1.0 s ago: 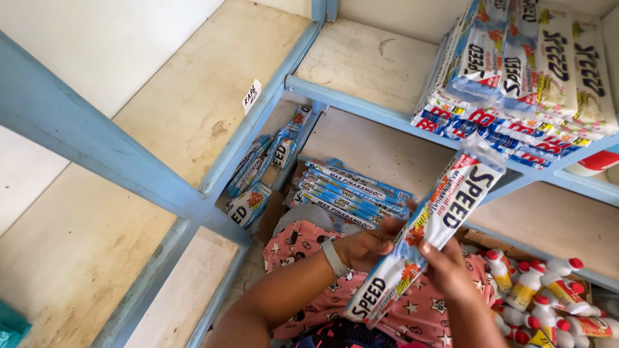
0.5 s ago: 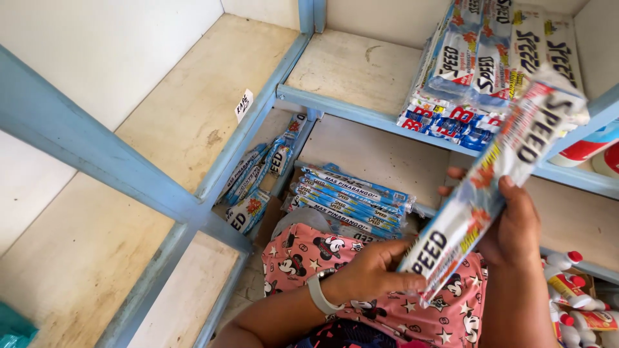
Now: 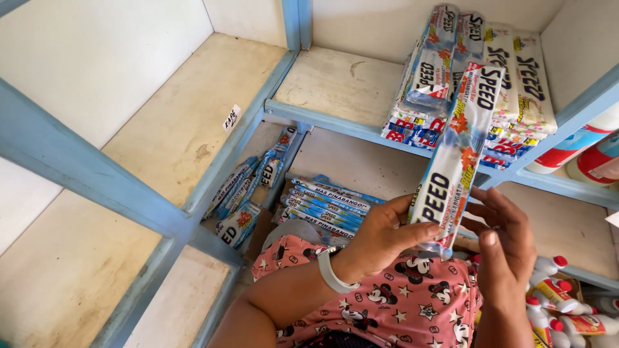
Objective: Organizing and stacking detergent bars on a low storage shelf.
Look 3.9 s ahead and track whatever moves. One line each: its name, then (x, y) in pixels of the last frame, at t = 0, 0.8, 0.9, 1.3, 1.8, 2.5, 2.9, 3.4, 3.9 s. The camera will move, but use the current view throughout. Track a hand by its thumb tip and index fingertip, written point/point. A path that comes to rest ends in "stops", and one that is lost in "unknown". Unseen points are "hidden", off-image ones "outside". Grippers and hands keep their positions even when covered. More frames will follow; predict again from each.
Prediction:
blue and white Speed detergent bar: (459, 158) (467, 120) (464, 115) (470, 105) (471, 75) (474, 60) stops
left hand: (435, 231)/(444, 211) (453, 183)/(458, 167) (449, 187)/(455, 159) (434, 177)/(456, 158) (444, 137)/(461, 124) (448, 98)/(465, 89) (449, 107)/(452, 97) (441, 119)/(455, 92) (415, 120)/(438, 93)
right hand: (488, 228)/(498, 189) (461, 197)/(487, 158) (459, 187)/(483, 151) (461, 179)/(484, 146) (468, 141)/(495, 105) (473, 106)/(494, 73) (487, 111)/(495, 110) (476, 121)/(490, 113) (458, 132)/(461, 118)

